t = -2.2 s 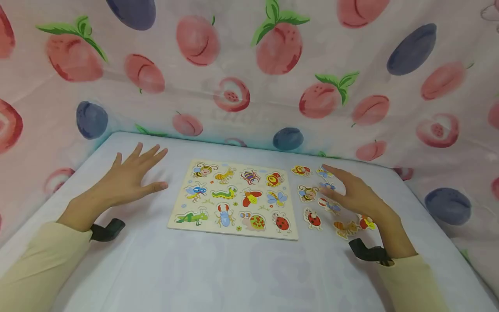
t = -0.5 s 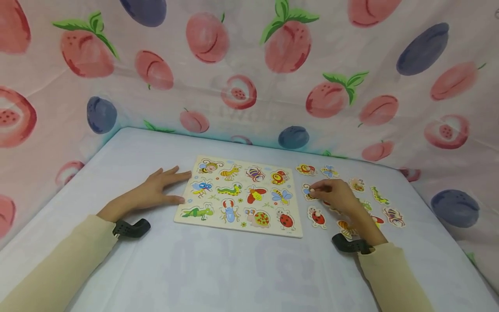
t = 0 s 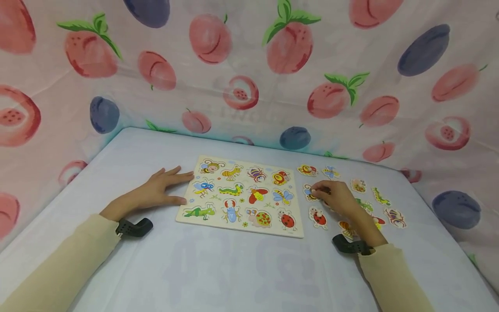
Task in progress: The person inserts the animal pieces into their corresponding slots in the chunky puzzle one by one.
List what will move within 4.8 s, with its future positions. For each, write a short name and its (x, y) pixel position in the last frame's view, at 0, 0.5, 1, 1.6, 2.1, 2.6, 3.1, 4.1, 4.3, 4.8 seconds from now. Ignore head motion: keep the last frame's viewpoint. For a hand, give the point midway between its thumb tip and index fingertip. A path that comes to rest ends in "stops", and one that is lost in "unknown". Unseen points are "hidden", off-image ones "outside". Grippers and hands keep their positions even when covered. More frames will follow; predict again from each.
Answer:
bee puzzle piece with blue wings: (312, 192) (311, 189) (298, 177) (263, 166) (240, 163) (224, 162) (213, 163) (207, 166) stops
right hand: (312, 191) (312, 189) (297, 177) (264, 166) (242, 162) (226, 160) (215, 161) (209, 165) stops

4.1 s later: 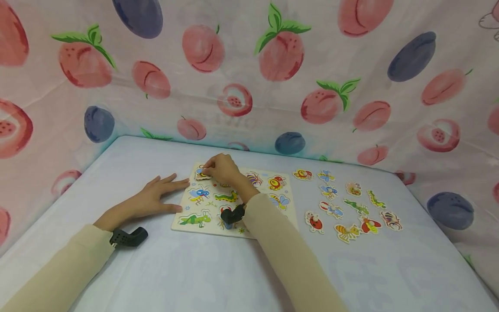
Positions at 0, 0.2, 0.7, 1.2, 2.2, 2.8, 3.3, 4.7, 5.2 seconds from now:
right hand: (205, 171) (204, 171) (204, 173) (204, 172) (204, 172) (207, 169) (220, 164) (300, 197) (322, 207)

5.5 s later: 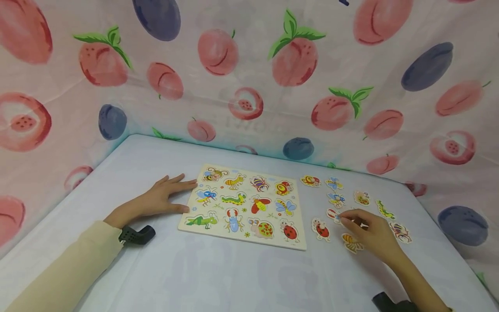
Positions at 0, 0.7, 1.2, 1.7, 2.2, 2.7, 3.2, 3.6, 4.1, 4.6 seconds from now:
orange striped ant puzzle piece: (354, 244) (354, 244) (353, 242) (353, 241) (354, 242) (353, 242) (353, 241) (351, 236) (337, 219) (319, 202)
right hand: (340, 218) (351, 230) (351, 237) (351, 238) (352, 238) (351, 239) (352, 238) (350, 232) (338, 218) (320, 200)

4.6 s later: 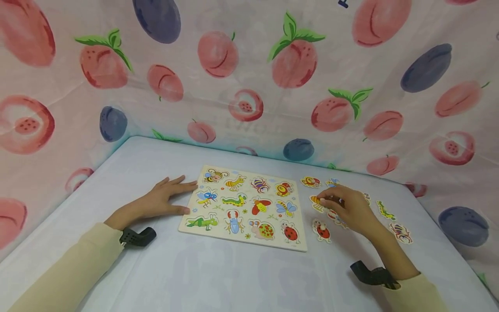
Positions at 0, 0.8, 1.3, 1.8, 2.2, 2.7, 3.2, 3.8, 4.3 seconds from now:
orange striped ant puzzle piece: (320, 203) (293, 186) (276, 181) (258, 177) (247, 177) (237, 179) (234, 181) stops
right hand: (320, 201) (294, 185) (277, 181) (260, 177) (248, 176) (238, 177) (235, 178) stops

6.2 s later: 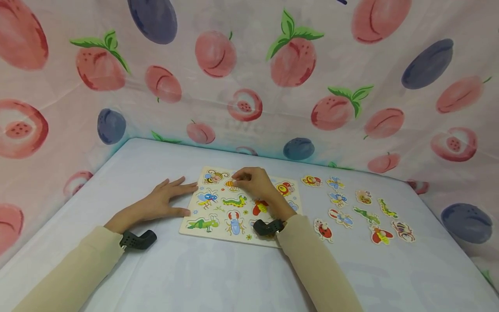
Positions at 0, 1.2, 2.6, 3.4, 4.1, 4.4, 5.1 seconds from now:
right hand: (234, 181) (232, 182) (256, 175) (315, 178) (365, 194) (379, 204) (403, 220)

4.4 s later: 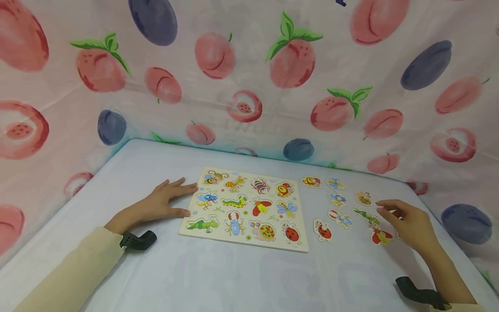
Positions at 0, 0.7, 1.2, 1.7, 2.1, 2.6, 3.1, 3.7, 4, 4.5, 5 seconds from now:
purple striped spider puzzle piece: (402, 232) (402, 232) (402, 232) (402, 231) (403, 231) (403, 231) (401, 230) (396, 222) (392, 217) (375, 208) (356, 198)
right hand: (378, 205) (402, 221) (405, 228) (403, 228) (402, 230) (403, 229) (403, 226) (396, 220) (392, 214) (379, 208) (359, 196)

